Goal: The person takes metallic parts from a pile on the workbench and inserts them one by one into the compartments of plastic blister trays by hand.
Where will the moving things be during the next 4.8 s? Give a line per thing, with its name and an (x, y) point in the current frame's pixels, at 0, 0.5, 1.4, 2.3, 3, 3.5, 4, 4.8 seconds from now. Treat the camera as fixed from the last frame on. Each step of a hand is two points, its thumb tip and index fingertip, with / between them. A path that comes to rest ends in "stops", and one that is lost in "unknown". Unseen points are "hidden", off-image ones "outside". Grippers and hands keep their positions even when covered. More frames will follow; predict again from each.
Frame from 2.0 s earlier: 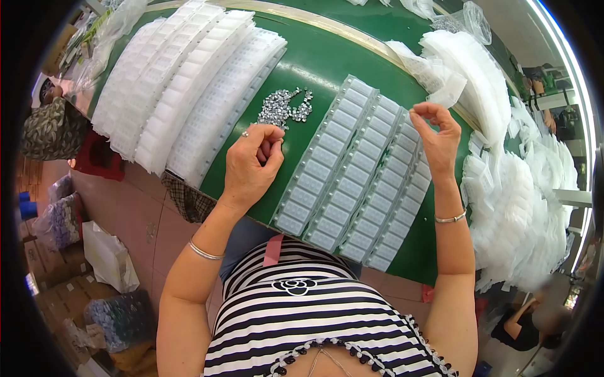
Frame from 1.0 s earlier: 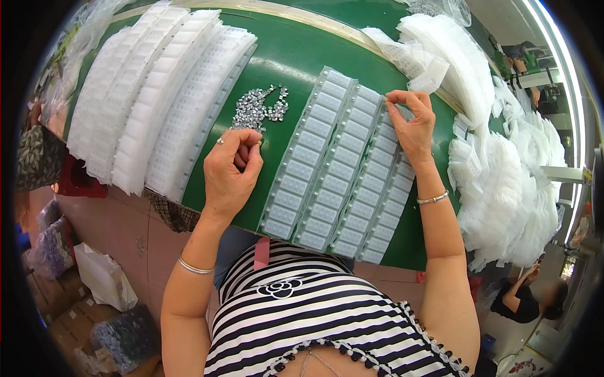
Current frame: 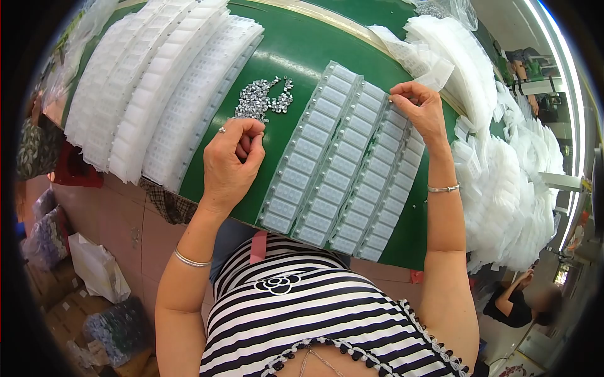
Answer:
small silver metal part: (262, 134) (262, 134) (391, 152) (409, 127) (393, 101) (390, 98) (389, 99) (397, 96)
right hand: (394, 101)/(391, 94) (394, 100)/(391, 94) (394, 161)/(397, 155) (411, 132)/(415, 131) (397, 105)/(398, 104) (396, 103)/(396, 103) (394, 104)/(395, 103) (400, 99)/(396, 100)

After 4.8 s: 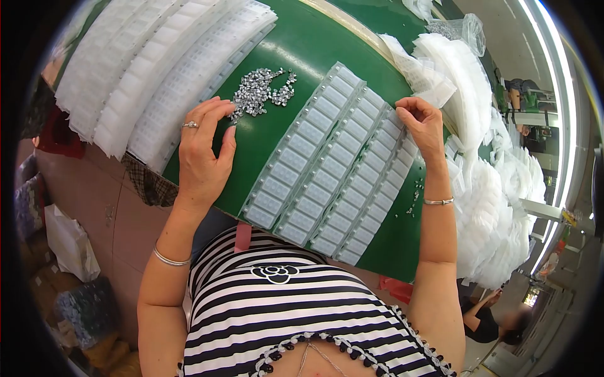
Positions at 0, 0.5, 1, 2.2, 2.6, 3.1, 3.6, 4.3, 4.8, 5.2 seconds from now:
small silver metal part: (396, 107) (393, 109) (393, 105) (400, 108) (391, 111) (389, 110) (386, 108) (390, 117) (386, 117) (384, 117)
right hand: (398, 111)/(395, 110) (398, 113)/(397, 112) (396, 106)/(397, 106) (402, 115)/(403, 116) (394, 115)/(394, 116) (393, 115)/(392, 116) (390, 113)/(391, 113) (393, 124)/(391, 123) (390, 119)/(390, 121) (387, 120)/(388, 122)

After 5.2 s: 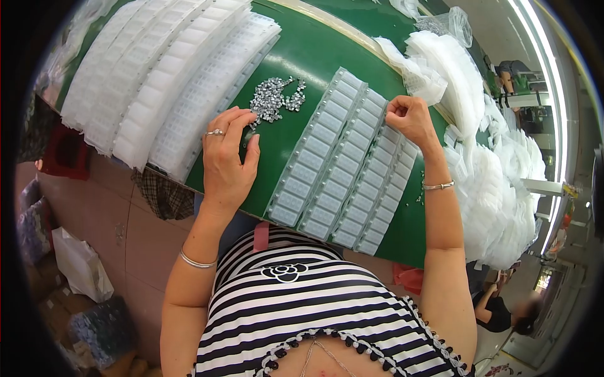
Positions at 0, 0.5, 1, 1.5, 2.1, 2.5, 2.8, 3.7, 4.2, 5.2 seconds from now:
right hand: (389, 117)/(391, 119) (390, 120)/(391, 121) (390, 120)/(391, 120) (390, 119)/(389, 116) (417, 195)/(416, 195) (409, 212)/(408, 211) (409, 211)/(410, 210) (409, 211)/(412, 211) (412, 208)/(413, 208) (403, 198)/(404, 199)

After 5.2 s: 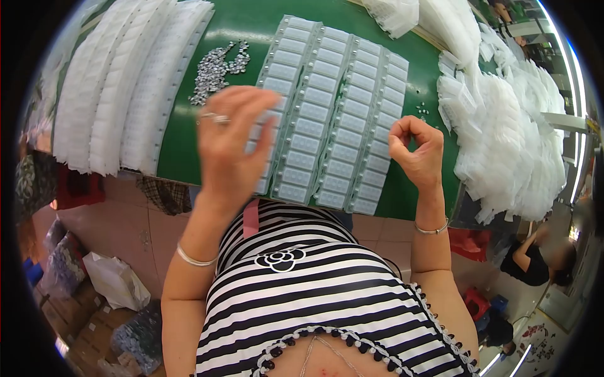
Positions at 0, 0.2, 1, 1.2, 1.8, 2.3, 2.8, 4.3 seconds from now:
small silver metal part: hidden hidden hidden hidden (426, 156) (416, 141) (399, 120) (356, 58)
left hand: (268, 121)/(280, 99) (333, 135)/(351, 123) (410, 142)/(414, 144) (405, 140)/(412, 142) (414, 158)/(421, 151) (417, 160)/(424, 160) (389, 125)/(383, 106) (194, 126)/(186, 110)
right hand: (394, 140)/(395, 142) (401, 123)/(403, 123) (444, 130)/(448, 130) (443, 131)/(446, 130) (433, 158)/(434, 157) (451, 158)/(454, 157) (393, 129)/(399, 127) (361, 65)/(360, 64)

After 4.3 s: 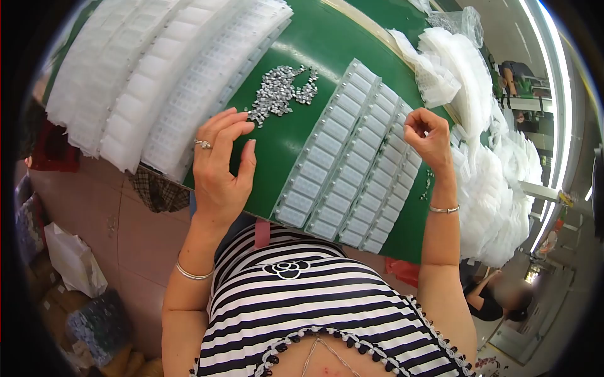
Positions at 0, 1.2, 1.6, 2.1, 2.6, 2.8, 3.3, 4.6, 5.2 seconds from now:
small silver metal part: (405, 126) (394, 126) (395, 127) (396, 125) (392, 125) hidden hidden hidden hidden
small silver metal part: hidden hidden hidden hidden hidden hidden (254, 125) (268, 130) (418, 194)
left hand: (250, 145)/(253, 127) (252, 145)/(255, 127) (252, 146)/(255, 129) (252, 147)/(254, 132) (253, 146)/(256, 130) (253, 148)/(255, 130) (249, 135)/(253, 118) (263, 143)/(267, 130) (413, 198)/(409, 192)
right hand: (403, 130)/(404, 131) (395, 130)/(396, 129) (401, 129)/(401, 130) (398, 127)/(398, 128) (394, 129)/(395, 130) (399, 125)/(399, 123) (315, 112)/(313, 107) (313, 133)/(312, 134) (413, 195)/(420, 194)

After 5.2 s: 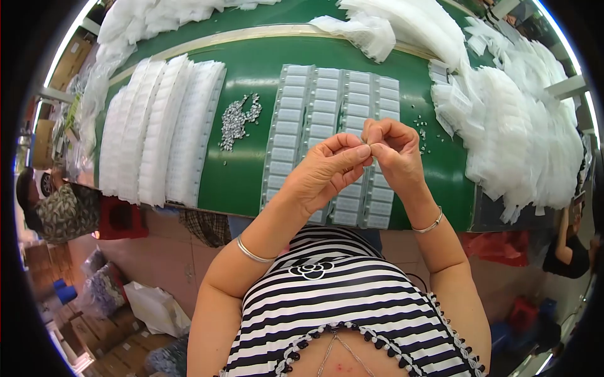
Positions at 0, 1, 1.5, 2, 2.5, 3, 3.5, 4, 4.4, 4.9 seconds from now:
small silver metal part: (368, 144) (390, 121) (390, 120) (390, 119) (390, 119) (410, 110) (429, 103) (445, 100) (443, 100) hidden
small silver metal part: hidden hidden hidden hidden (346, 108) (350, 107) hidden hidden hidden (398, 115)
left hand: (361, 151)/(356, 147) (337, 111)/(341, 105) (341, 110)/(347, 105) (341, 109)/(348, 106) (339, 113)/(348, 104) (342, 112)/(353, 104) (347, 109)/(353, 111) (413, 108)/(419, 106) (417, 108)/(426, 97) (393, 114)/(381, 100)
right hand: (367, 149)/(369, 144) (391, 126)/(392, 125) unknown

